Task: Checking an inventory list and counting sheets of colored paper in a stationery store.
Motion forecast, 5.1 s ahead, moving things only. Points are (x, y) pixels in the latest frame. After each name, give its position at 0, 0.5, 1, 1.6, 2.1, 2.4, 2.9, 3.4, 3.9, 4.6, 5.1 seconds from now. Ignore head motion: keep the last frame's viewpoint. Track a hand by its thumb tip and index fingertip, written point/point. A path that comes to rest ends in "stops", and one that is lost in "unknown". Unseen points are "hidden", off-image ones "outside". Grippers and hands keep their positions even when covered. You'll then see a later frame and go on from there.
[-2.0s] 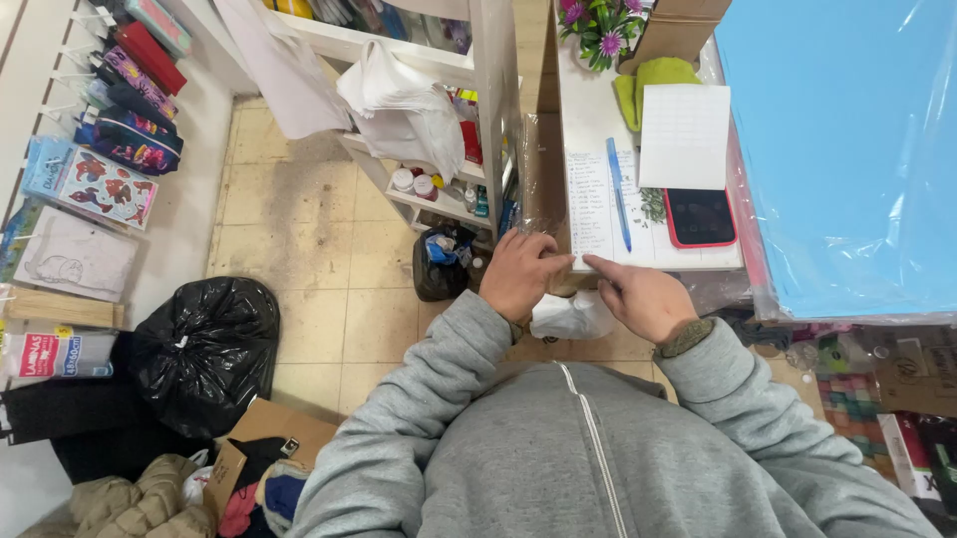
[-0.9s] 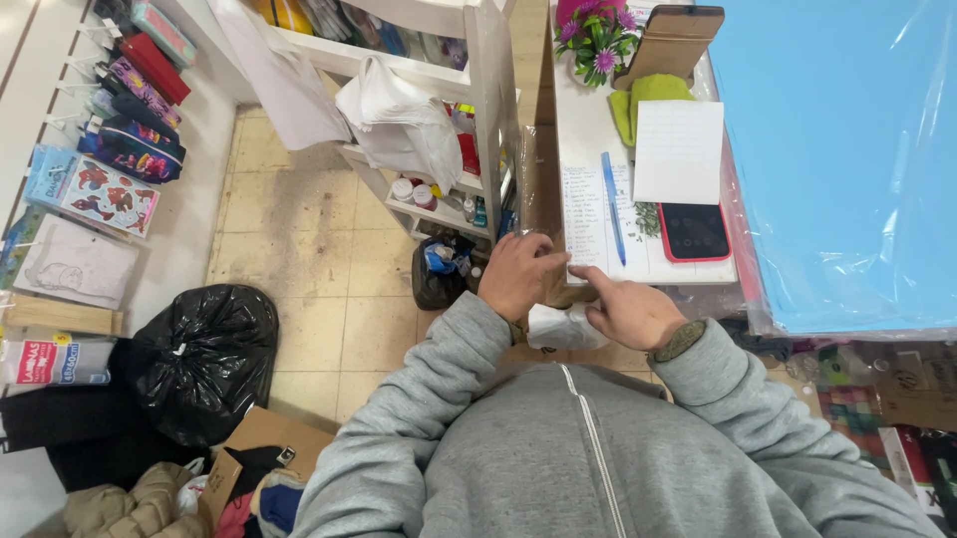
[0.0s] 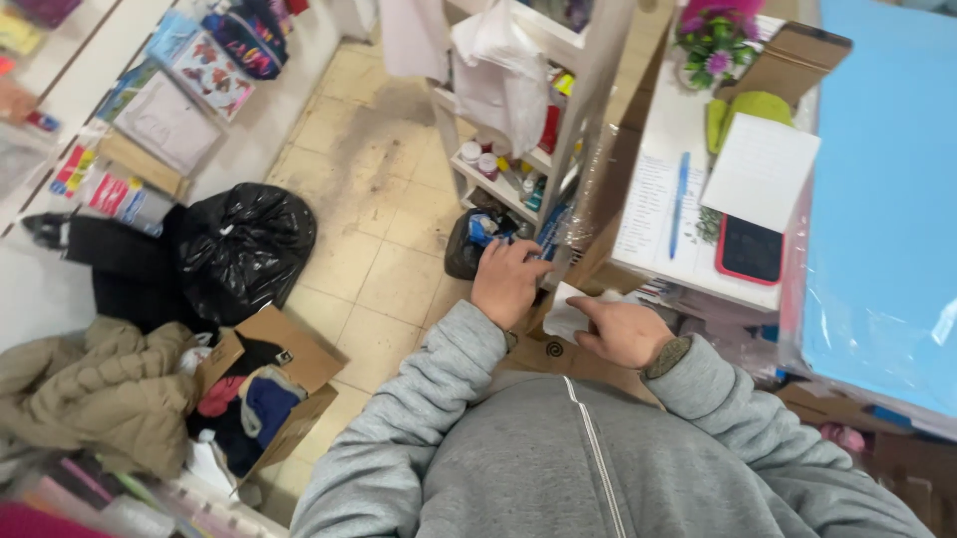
pack of pink paper sheets in clear plastic: hidden outside outside outside outside outside outside outside outside outside (348, 498)
left hand: (543, 263)/(552, 266) (384, 327)/(385, 317) (262, 494)/(257, 490) outside outside outside outside outside outside (253, 463)/(260, 444) outside
right hand: (583, 338)/(575, 299) (442, 360)/(430, 338) (281, 508)/(267, 492) outside outside outside outside outside (293, 508)/(272, 498) outside (483, 407)/(504, 359)

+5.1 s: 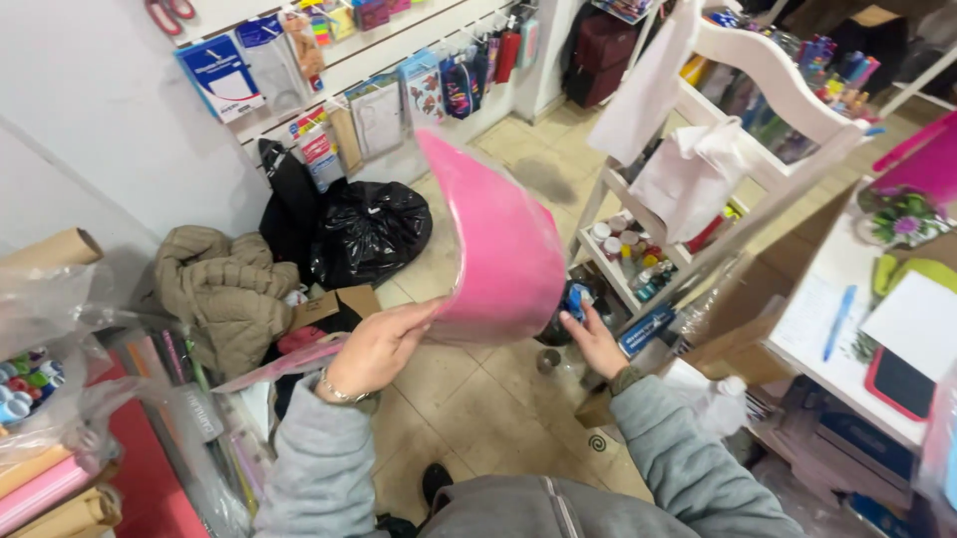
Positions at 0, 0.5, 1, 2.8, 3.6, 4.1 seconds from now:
pack of pink paper sheets in clear plastic: (486, 269) (574, 362) (744, 498) outside outside outside
left hand: (423, 324)/(443, 298) (459, 322)/(476, 295) (631, 415)/(610, 408) outside outside outside
right hand: (556, 310)/(575, 300) (713, 408)/(675, 413) outside unknown

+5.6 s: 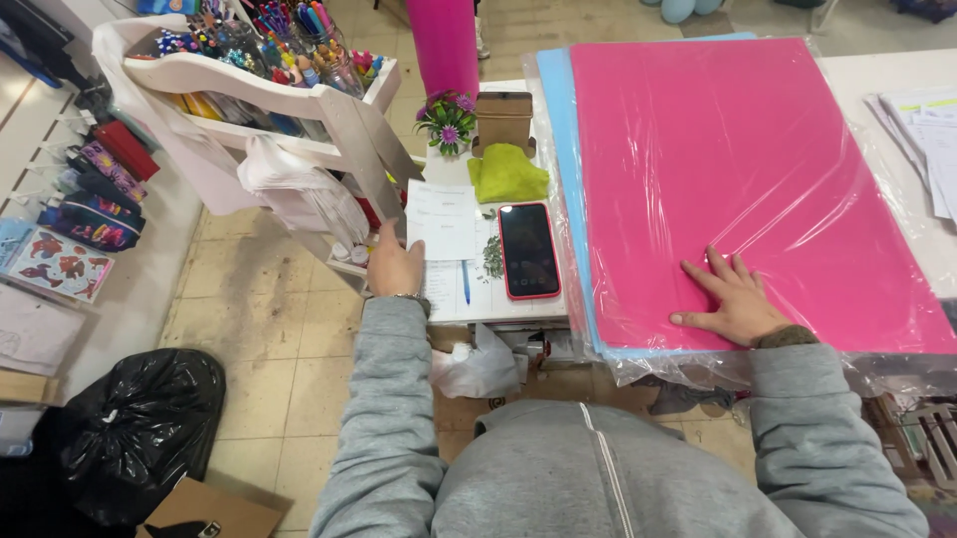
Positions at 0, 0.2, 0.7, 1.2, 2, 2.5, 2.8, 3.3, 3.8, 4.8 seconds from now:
pack of pink paper sheets in clear plastic: (718, 187) (718, 187) (718, 187) (718, 187) (735, 202) (736, 204) (737, 201) (736, 203) (736, 202) (735, 194)
small white note paper: (441, 220) (454, 185) (549, 213) (553, 225) stops
left hand: (419, 247)/(396, 222) (462, 214)/(450, 194) (597, 258)/(586, 236) (653, 335)/(661, 317) (650, 342)/(657, 310) (649, 323)/(653, 312) (649, 317)/(648, 310) (651, 322)/(647, 316) (648, 314)/(646, 310) (661, 301)/(657, 297)
right hand: (675, 322)/(684, 264) (679, 323)/(686, 264) (676, 316)/(683, 260) (714, 340)/(708, 329) (711, 347)/(700, 316) (714, 327)/(709, 316) (710, 329)/(713, 310) (707, 327)/(713, 316) (715, 321)/(712, 311) (713, 318)/(716, 308)

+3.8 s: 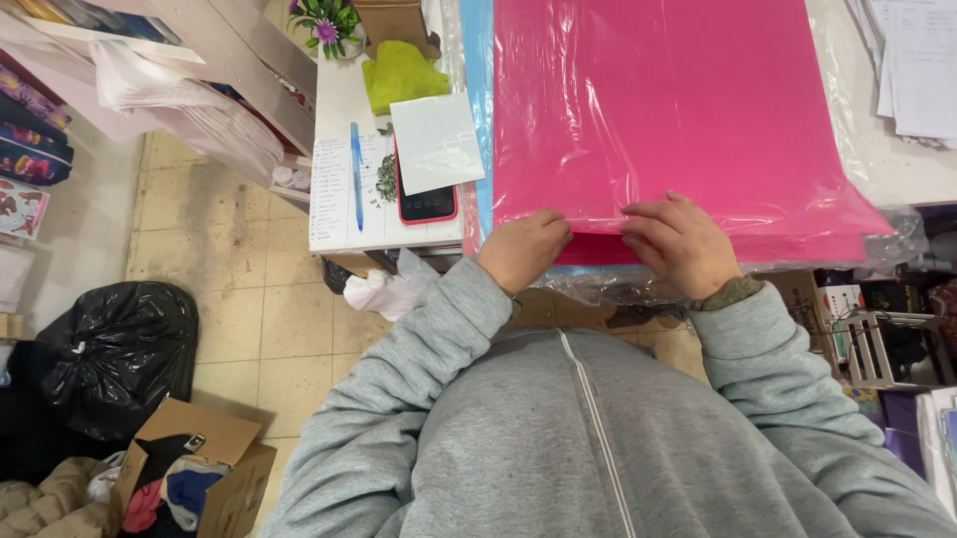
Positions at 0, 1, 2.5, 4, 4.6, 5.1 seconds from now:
pack of pink paper sheets in clear plastic: (662, 102) (661, 92) (676, 55) (669, 52) (659, 54) (656, 41)
right hand: (627, 240)/(624, 230) (629, 237)/(633, 226) (615, 265)/(609, 237) (621, 261)/(625, 249) (641, 272)/(631, 241) (657, 247)/(653, 234)

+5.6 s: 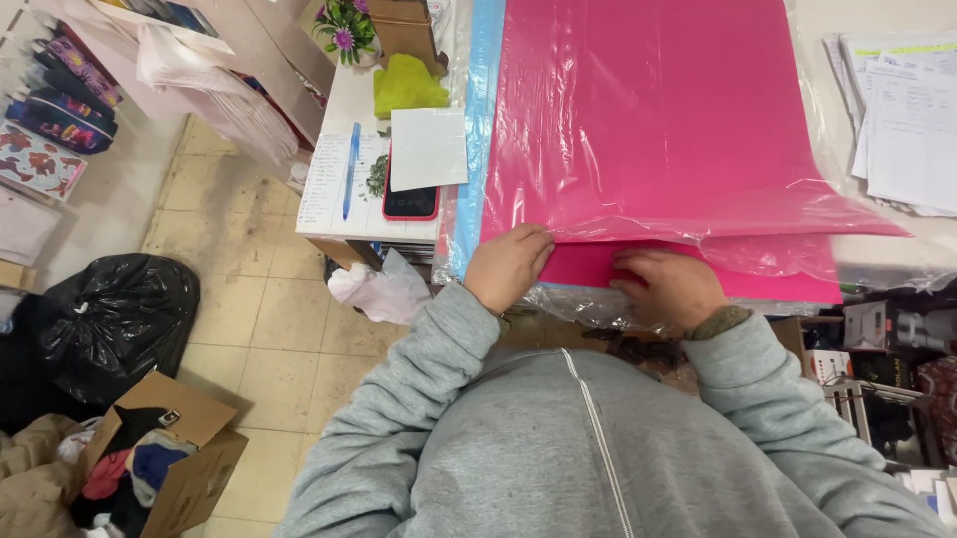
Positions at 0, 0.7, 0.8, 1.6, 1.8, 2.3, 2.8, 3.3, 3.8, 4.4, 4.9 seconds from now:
right hand: (616, 287)/(620, 271) (618, 273)/(623, 257) (621, 271)/(630, 258) (607, 283)/(606, 271) (608, 290)/(607, 262) (608, 278)/(609, 266) (611, 285)/(612, 272) (625, 287)/(621, 263) (624, 275)/(624, 258) (634, 256)/(635, 250) (632, 262)/(635, 254)

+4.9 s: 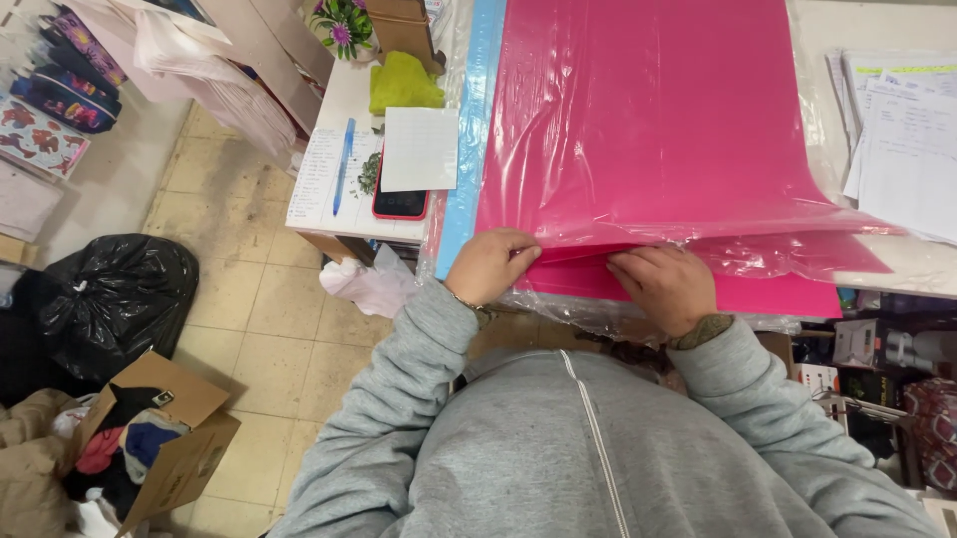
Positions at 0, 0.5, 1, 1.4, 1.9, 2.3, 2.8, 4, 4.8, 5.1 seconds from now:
right hand: (613, 265)/(616, 257) (612, 264)/(615, 256) (613, 264)/(615, 254) (613, 264)/(617, 255) (613, 264)/(618, 255) (616, 261)/(618, 254) (600, 278)/(596, 271) (609, 269)/(612, 255) (608, 270)/(608, 265) (608, 267)/(604, 265)

